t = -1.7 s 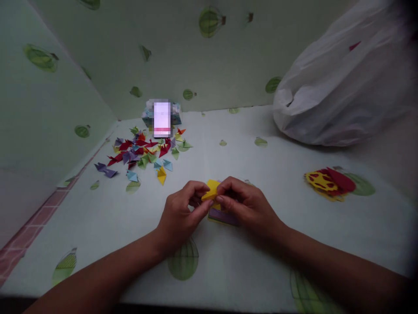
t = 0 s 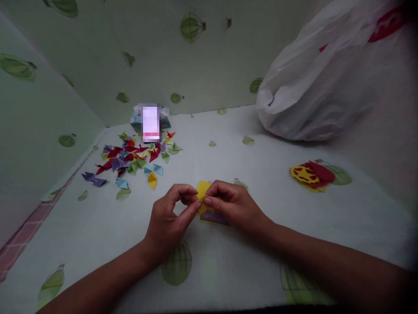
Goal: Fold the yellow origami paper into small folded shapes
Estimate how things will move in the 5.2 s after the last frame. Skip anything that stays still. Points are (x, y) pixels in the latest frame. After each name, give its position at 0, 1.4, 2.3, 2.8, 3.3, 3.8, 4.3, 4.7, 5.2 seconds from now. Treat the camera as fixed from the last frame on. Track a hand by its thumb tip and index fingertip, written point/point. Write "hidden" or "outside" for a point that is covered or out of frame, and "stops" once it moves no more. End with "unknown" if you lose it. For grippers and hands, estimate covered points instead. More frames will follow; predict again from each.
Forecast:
left hand: (197, 202)/(196, 195) (202, 199)/(196, 209) (199, 196)/(196, 201) (196, 193)/(196, 202) (203, 203)/(197, 216) (204, 200)/(200, 202) (200, 197)/(195, 187) (199, 200)/(196, 197) (199, 199)/(196, 197)
right hand: (203, 200)/(209, 206) (205, 194)/(215, 208) (204, 200)/(211, 208) (203, 199)/(213, 207) (202, 198)/(214, 205) (205, 191)/(213, 205) (204, 197)/(210, 197) stops

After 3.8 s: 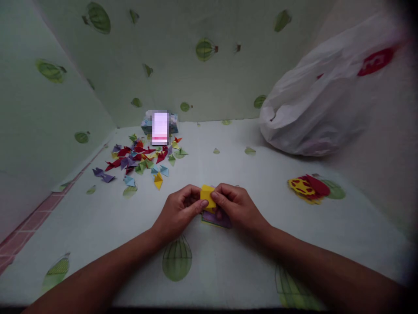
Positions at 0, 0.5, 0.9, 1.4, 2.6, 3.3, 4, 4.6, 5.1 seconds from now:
left hand: (208, 200)/(204, 203) (204, 198)/(200, 188) (203, 200)/(200, 198) (204, 199)/(200, 198) (206, 200)/(204, 194) (203, 202)/(202, 199) (201, 196)/(207, 200) stops
right hand: (210, 193)/(216, 206) (208, 198)/(214, 198) (210, 201)/(212, 200) (210, 199)/(213, 197) (211, 196)/(212, 195) (208, 197)/(211, 202) (210, 196)/(212, 204) (209, 202)/(213, 206) (211, 202)/(212, 203)

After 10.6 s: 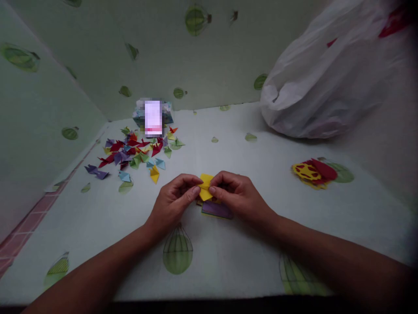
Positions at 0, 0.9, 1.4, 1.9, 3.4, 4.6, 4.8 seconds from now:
left hand: (200, 188)/(202, 184) (198, 187)/(196, 190) (198, 186)/(195, 190) (200, 188)/(197, 192) (202, 190)/(197, 194) (205, 194)/(203, 196) (205, 192)/(202, 194)
right hand: (209, 189)/(214, 194) (208, 195)/(200, 196) (209, 194)/(204, 196) (209, 194)/(206, 201) (208, 194)/(209, 197) stops

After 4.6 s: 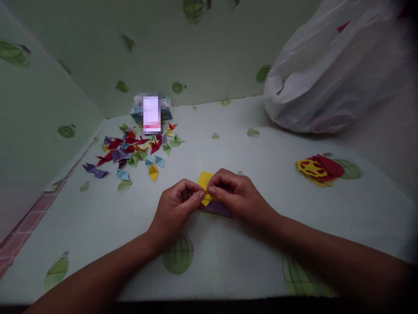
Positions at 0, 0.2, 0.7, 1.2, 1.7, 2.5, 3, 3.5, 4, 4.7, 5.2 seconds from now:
right hand: (208, 189)/(212, 195) (206, 189)/(209, 196) (206, 190)/(211, 195) (207, 190)/(213, 194) (207, 189)/(210, 193) (205, 198)/(209, 193) (203, 198)/(208, 192) (203, 198)/(207, 194) (202, 195)/(209, 196) (204, 190)/(213, 194) (205, 187)/(213, 190)

